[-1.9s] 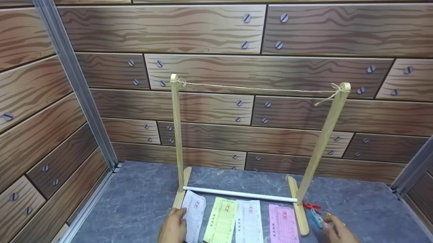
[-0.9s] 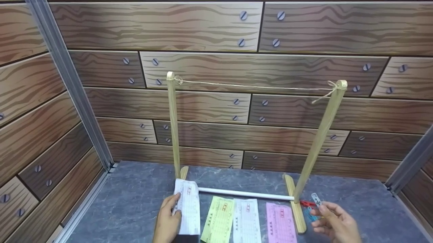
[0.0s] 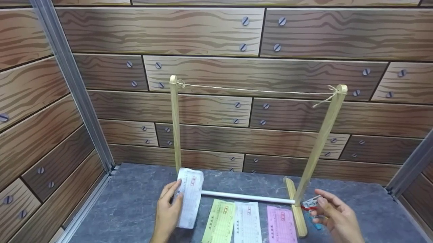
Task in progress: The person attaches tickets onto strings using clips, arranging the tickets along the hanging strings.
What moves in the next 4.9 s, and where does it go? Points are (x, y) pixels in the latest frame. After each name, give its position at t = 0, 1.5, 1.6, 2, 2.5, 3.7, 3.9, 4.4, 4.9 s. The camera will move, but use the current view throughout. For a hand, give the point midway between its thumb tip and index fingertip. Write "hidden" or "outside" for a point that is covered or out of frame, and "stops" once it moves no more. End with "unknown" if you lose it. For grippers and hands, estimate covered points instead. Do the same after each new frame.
white paper ticket: (189, 198) (178, 181) (178, 179) (180, 174) (183, 167) (194, 145) (196, 143) (201, 140) (203, 135)
gray clip: (311, 202) (325, 183) (326, 179) (324, 172) (317, 167) (291, 136) (288, 134) (282, 126) (272, 118)
left hand: (188, 187) (176, 170) unknown
right hand: (319, 194) (331, 175) (332, 173) (331, 167) (320, 159) (292, 133) (289, 131) (283, 124) (273, 117)

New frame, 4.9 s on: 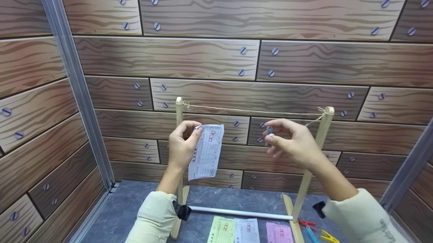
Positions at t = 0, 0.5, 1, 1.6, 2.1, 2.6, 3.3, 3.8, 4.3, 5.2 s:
white paper ticket: (206, 152) (205, 148) (205, 145) (204, 134) (201, 133) stops
gray clip: (269, 136) (253, 129) (238, 123) (235, 113) (235, 112) (229, 109) (219, 105) (212, 104) (203, 106) (202, 107)
left hand: (207, 131) (206, 127) (206, 122) (204, 111) (199, 108) (198, 112) stops
right hand: (269, 135) (255, 129) (242, 124) (239, 115) (239, 114) (233, 110) (222, 106) (217, 102) (208, 102) (208, 101)

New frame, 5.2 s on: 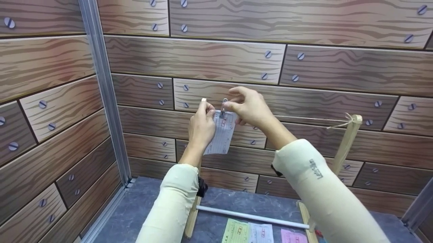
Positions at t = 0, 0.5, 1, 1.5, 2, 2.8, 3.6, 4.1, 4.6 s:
blue clip: (330, 242) (330, 242) (330, 242) (330, 242) (330, 242) hidden hidden (324, 227) (315, 214)
left hand: (221, 114) (219, 120) (217, 151) (212, 170) (221, 196) (238, 226) (235, 231) (233, 226) (230, 221)
right hand: (232, 103) (260, 107) (293, 122) (310, 145) (324, 177) (329, 237) (330, 241) (325, 228) (313, 212)

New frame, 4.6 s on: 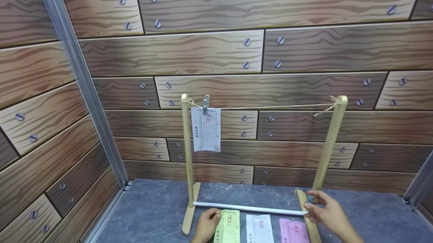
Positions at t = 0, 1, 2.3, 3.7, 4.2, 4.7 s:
green paper ticket: (228, 227) (230, 228) (235, 212) hidden (238, 184) (239, 180)
blue clip: (310, 200) (300, 186) (283, 168) (274, 154) (272, 151) (265, 145)
left hand: (228, 215) (230, 212) (237, 189) unknown
right hand: (308, 199) (299, 186) (284, 169) (275, 156) (274, 152) (267, 146)

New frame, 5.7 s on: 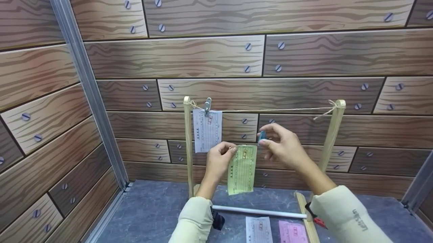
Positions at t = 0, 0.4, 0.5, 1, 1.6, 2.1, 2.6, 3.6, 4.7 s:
green paper ticket: (242, 169) (241, 163) (241, 161) (242, 153) (244, 140) (243, 141) (242, 141) (244, 140) (242, 144)
blue clip: (262, 136) (261, 132) (261, 131) (261, 121) (262, 113) (261, 107) (254, 106) (241, 115) (238, 113)
left hand: (242, 151) (241, 145) (242, 142) (242, 133) (239, 115) (240, 119) (240, 121) stops
right hand: (264, 140) (263, 135) (263, 133) (263, 125) (265, 117) (263, 111) (257, 109) (245, 113) (273, 109)

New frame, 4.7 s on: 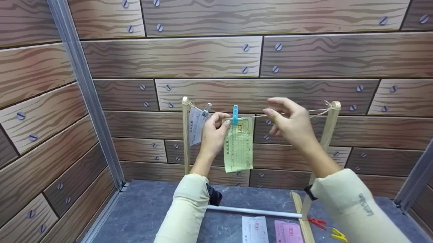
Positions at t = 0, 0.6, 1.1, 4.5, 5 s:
yellow clip: (339, 236) (339, 236) (339, 236) hidden (355, 241)
left hand: (237, 123) (232, 124) (235, 151) (249, 224) (249, 222)
right hand: (270, 110) (296, 119) (310, 139) unknown

